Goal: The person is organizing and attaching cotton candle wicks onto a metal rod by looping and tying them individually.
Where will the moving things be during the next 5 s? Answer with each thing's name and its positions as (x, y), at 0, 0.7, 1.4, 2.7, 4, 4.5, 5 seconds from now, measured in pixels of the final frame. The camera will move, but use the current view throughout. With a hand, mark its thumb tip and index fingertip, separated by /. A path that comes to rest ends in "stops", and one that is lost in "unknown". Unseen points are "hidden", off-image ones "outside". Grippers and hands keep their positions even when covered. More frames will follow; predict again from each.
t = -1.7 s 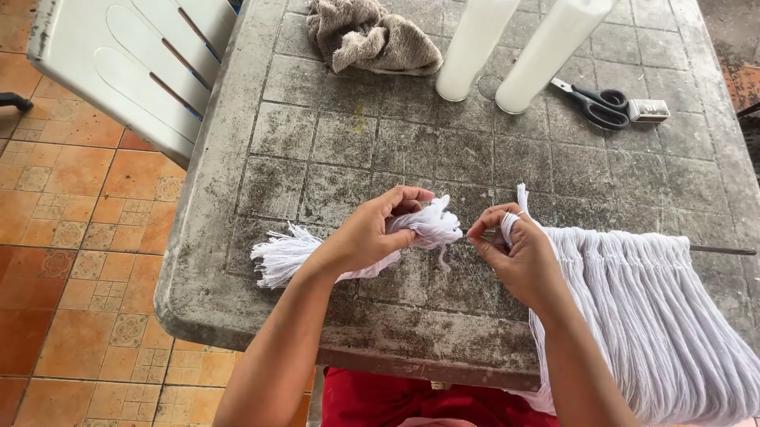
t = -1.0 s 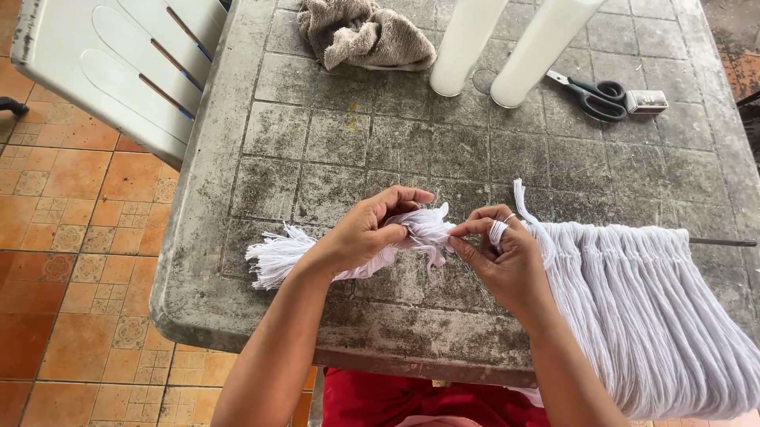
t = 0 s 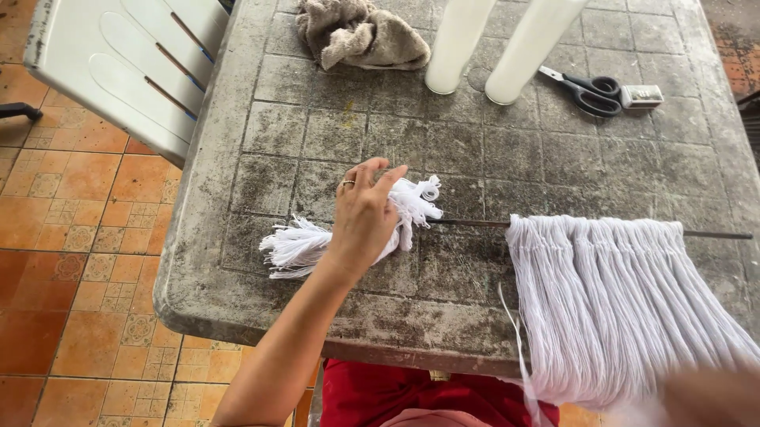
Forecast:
small looped bunch of white wicks: (586, 271) (614, 312) (542, 295) (591, 319) (492, 257) (521, 254) (522, 247)
single white cotton wick: (508, 239) (538, 253) (498, 269) (488, 223) (444, 276) (428, 260) (476, 255)
left hand: (390, 205)/(405, 170) (413, 287)/(428, 264) (400, 279)/(392, 281) (359, 226)/(360, 224) (458, 300)/(469, 292) (458, 265)/(460, 242) (465, 257)/(463, 258)

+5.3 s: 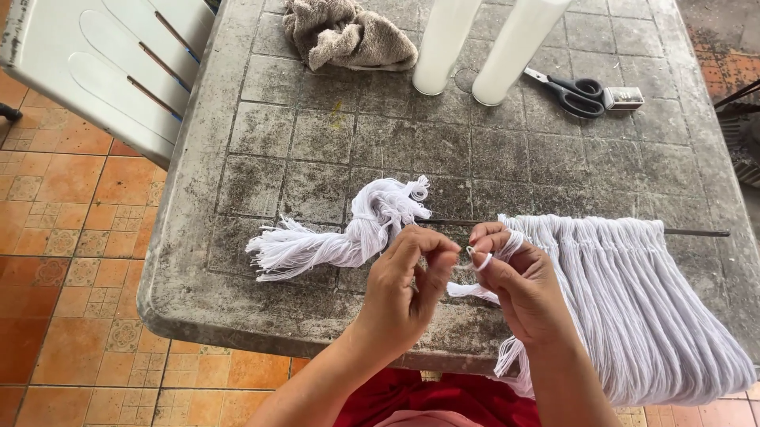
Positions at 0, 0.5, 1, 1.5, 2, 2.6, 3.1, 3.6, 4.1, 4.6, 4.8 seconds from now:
twisted bundle of white cotton wicks: (359, 234) (359, 234) (359, 234) (359, 234) (359, 234) (359, 234) (359, 234) (352, 234) (353, 253) stops
small looped bunch of white wicks: (511, 246) (500, 252) (495, 250) (503, 253) (498, 266) (518, 258) (525, 269) (624, 296) (516, 256) (506, 249) (505, 248)
single white cotton wick: (477, 261) (468, 253) (450, 263) (454, 263) (454, 273) (478, 276) (412, 299) hidden hidden hidden hidden
left hand: (452, 256)/(454, 254) (457, 254)/(464, 253) (443, 245)/(444, 253) (453, 258)/(452, 268) (443, 253)/(443, 253) (485, 285)/(476, 293) (504, 330)/(512, 299) (411, 227)/(408, 203) (380, 222)/(392, 214) (396, 226)/(404, 225) (403, 227)/(409, 226)
right hand: (475, 257)/(478, 254) (473, 265)/(471, 263) (475, 252)/(463, 263) (468, 256)/(461, 252) (460, 293)/(458, 288) (554, 230)/(506, 221) (559, 229)/(539, 213) (752, 283)/(748, 299) (446, 248)/(448, 240) (405, 248)/(412, 240) (405, 240)/(418, 236)

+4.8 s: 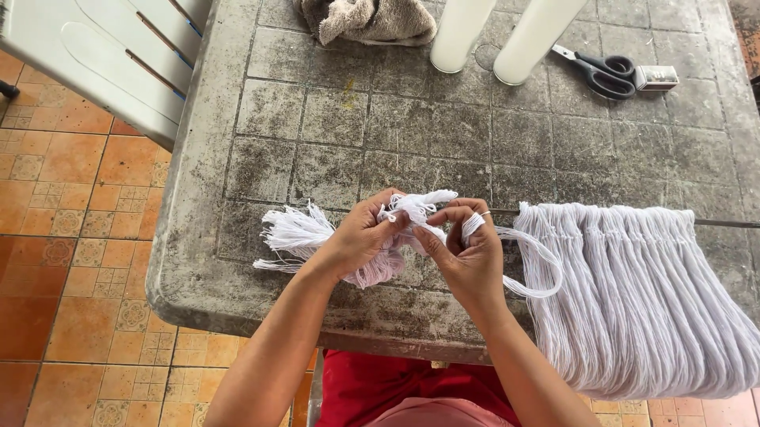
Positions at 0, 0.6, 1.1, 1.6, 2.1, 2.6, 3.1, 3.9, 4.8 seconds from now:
twisted bundle of white cotton wicks: (366, 249) (368, 257) (350, 218) stops
small looped bunch of white wicks: (528, 241) (574, 252) (602, 283) (580, 293) (559, 275) (542, 279) (550, 273) (554, 278) (550, 272)
single white cotton wick: hidden (514, 210) (520, 310) (482, 251) (453, 241) (453, 239) (469, 241) (464, 257) (483, 257)
left hand: (419, 217)/(425, 216) (408, 239)/(422, 224) (474, 220)/(487, 194) (415, 252)/(430, 250) (407, 233)/(413, 234) (466, 251)/(468, 257) (475, 274)/(478, 269) (463, 266)/(463, 269) (462, 282)/(467, 285)
right hand: (419, 230)/(433, 226) (589, 201)/(599, 207) (540, 278)/(548, 273) (586, 232)/(595, 233) (479, 235)/(479, 263) (478, 260)/(458, 274) (477, 238)/(461, 233) (454, 267)/(456, 256) (485, 246)/(485, 250)

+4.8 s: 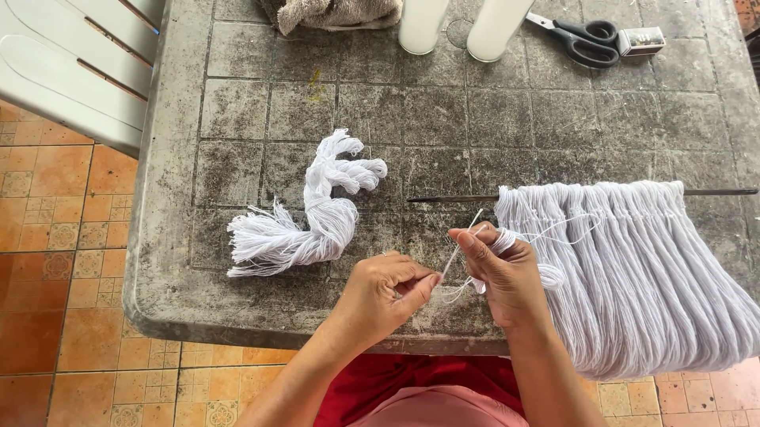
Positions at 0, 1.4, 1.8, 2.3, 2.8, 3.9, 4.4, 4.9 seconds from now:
small looped bunch of white wicks: (528, 259) (590, 241) (583, 254) (442, 228) (456, 279) (474, 238) (468, 236) (465, 237)
single white cotton wick: (457, 249) (484, 211) (467, 216) (395, 237) (388, 273) (433, 250) (429, 242) (417, 239)
left hand: (435, 277)/(440, 280) (375, 241)/(392, 251) (297, 226)/(303, 219) (391, 241)/(389, 237) (403, 284)/(416, 260) (432, 266)/(424, 259) (429, 253)/(422, 245) (404, 235)/(405, 240)
right hand: (461, 236)/(462, 240) (628, 175)/(647, 186) (601, 213)/(617, 217) (398, 254)/(393, 229) (391, 313)/(387, 296) (436, 258)/(439, 246) (439, 241)/(434, 246) (443, 238)/(432, 248)

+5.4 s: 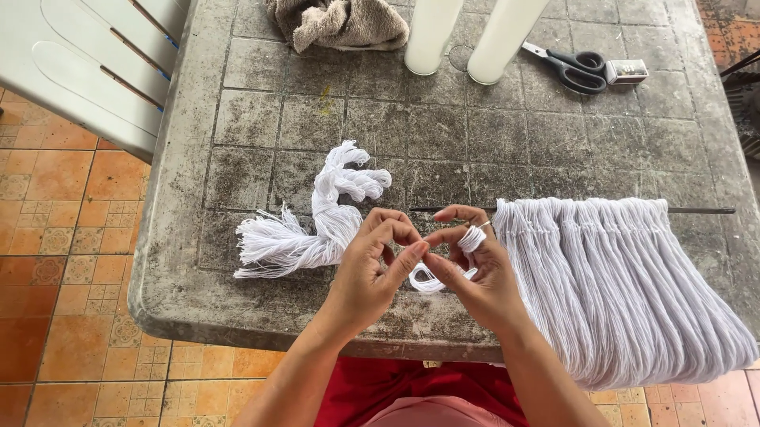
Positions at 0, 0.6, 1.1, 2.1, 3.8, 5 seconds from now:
twisted bundle of white cotton wicks: (330, 222) (330, 222) (330, 222) (330, 222) (330, 222) (333, 240)
small looped bunch of white wicks: (470, 241) (483, 277) (454, 258) (497, 298) hidden (468, 216)
single white cotton wick: (422, 246) (426, 252) (465, 235) (355, 268) (442, 256) hidden
left hand: (424, 241)/(418, 251) (440, 289)/(433, 292) (441, 238)/(440, 222) (446, 312)/(443, 315) (369, 254)/(357, 256) (376, 222)/(373, 209)
right hand: (426, 257)/(429, 245) (443, 259)/(449, 248) (481, 239)/(476, 256) (480, 305)/(458, 339) unknown

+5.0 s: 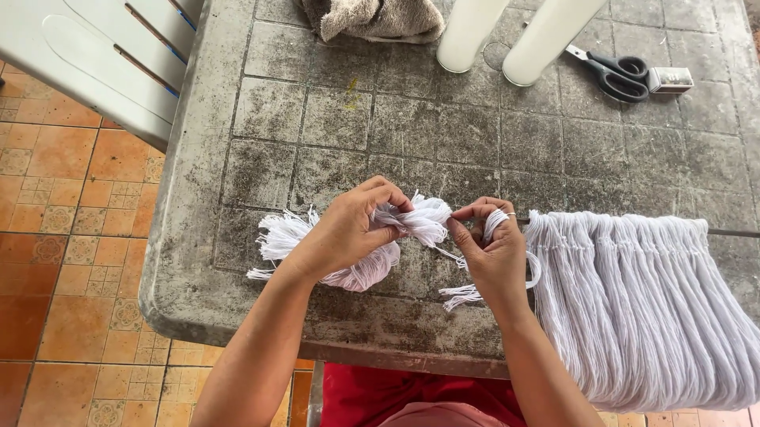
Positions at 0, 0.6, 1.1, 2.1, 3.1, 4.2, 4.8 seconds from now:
twisted bundle of white cotton wicks: (360, 249) (366, 246) (345, 215) (352, 215) stops
small looped bunch of white wicks: (505, 231) (575, 262) (641, 368) (563, 315) (552, 319) stops
single white cotton wick: hidden (502, 229) (507, 257) (432, 306) (416, 273) (420, 266) (418, 266)
left hand: (407, 233)/(406, 219) (398, 226)/(407, 212) (347, 170)/(344, 152) (395, 276)/(399, 271) (397, 263)/(398, 269) (385, 270)/(396, 262) (402, 259)/(392, 264)
right hand: (450, 220)/(457, 220) (563, 242)/(576, 245) (746, 339)/(739, 365) (426, 324)/(432, 292) (423, 274)/(435, 273) (434, 270)/(444, 272) (428, 270)/(440, 272)

